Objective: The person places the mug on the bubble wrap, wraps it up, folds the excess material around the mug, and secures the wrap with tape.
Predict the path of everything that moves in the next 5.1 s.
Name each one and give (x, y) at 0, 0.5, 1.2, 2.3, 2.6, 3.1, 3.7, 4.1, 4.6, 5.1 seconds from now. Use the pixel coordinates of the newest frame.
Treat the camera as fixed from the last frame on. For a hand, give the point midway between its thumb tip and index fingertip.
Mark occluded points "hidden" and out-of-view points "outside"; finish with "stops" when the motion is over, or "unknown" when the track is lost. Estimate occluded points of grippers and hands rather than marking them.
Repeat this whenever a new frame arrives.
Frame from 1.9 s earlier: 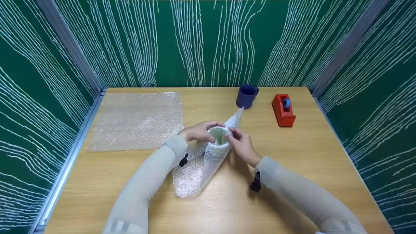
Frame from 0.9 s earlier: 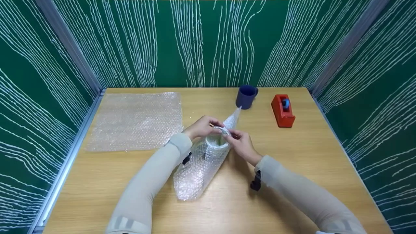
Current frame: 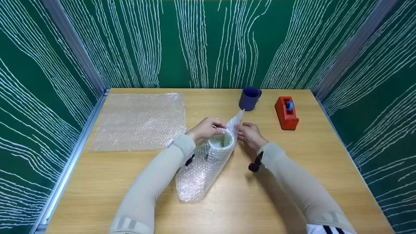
folded bubble wrap sheet: (205, 165) (205, 165) (205, 165) (204, 166) (204, 166) (203, 167) (204, 167) (208, 168) (213, 166) (215, 162)
left hand: (234, 131) (234, 131) (234, 131) (233, 129) (230, 130) (228, 129) (229, 128) (229, 128) (224, 129) (225, 130)
right hand: (247, 124) (243, 122) (239, 124) (236, 132) (235, 133) (235, 131) (233, 132) (233, 129) (231, 124) (233, 120)

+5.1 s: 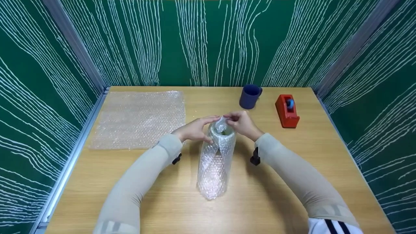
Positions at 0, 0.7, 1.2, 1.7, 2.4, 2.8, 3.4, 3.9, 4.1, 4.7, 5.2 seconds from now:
folded bubble wrap sheet: (216, 160) (217, 160) (215, 158) (215, 155) (215, 154) (215, 152) (218, 150) (218, 149) (218, 148) (219, 145) (220, 138)
right hand: (233, 118) (234, 135) (233, 135) (233, 130) (234, 129) (234, 131) (230, 153) (227, 165) (226, 164) (233, 155) (236, 143)

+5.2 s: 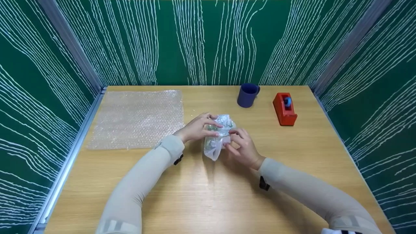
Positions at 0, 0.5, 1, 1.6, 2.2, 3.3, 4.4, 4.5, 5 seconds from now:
left hand: (229, 130) (230, 129) (228, 124) (225, 128) (222, 122) (226, 120) (230, 128) stops
right hand: (234, 141) (234, 136) (235, 132) (237, 130) (236, 129) (236, 125) (236, 122) (236, 122) (242, 118)

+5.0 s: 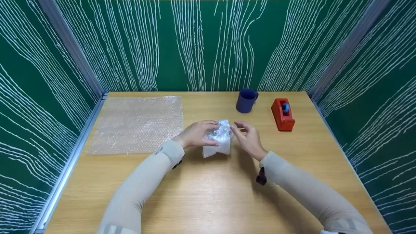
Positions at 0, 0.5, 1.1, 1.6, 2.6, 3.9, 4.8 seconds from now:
right hand: (241, 123) (263, 114) (286, 109) (297, 108) (298, 115) (301, 115) (303, 122)

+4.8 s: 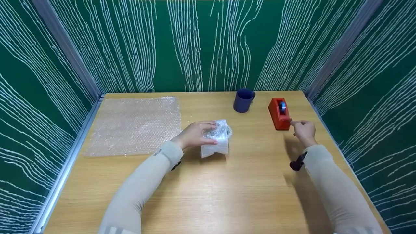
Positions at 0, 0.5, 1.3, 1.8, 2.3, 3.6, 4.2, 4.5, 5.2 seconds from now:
piece of clear tape: (289, 120) (289, 120) (288, 121) (288, 121) (288, 121) (280, 118) (255, 118) (247, 117) (228, 118)
right hand: (300, 121) (304, 122) (300, 122) (296, 120) (297, 120) (289, 117) (265, 115) (258, 114) (239, 115)

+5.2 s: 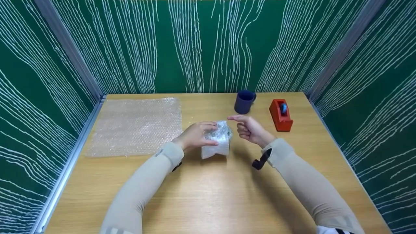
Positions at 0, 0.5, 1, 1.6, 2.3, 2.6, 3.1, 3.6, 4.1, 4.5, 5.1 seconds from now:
piece of clear tape: (228, 119) (219, 118) (220, 125) (220, 127) (224, 129) (226, 127) (222, 124) hidden hidden hidden hidden
right hand: (239, 117) (230, 116) (231, 123) (231, 125) (234, 129) (237, 126) (234, 120) (234, 124) (234, 124) (234, 128) (234, 130)

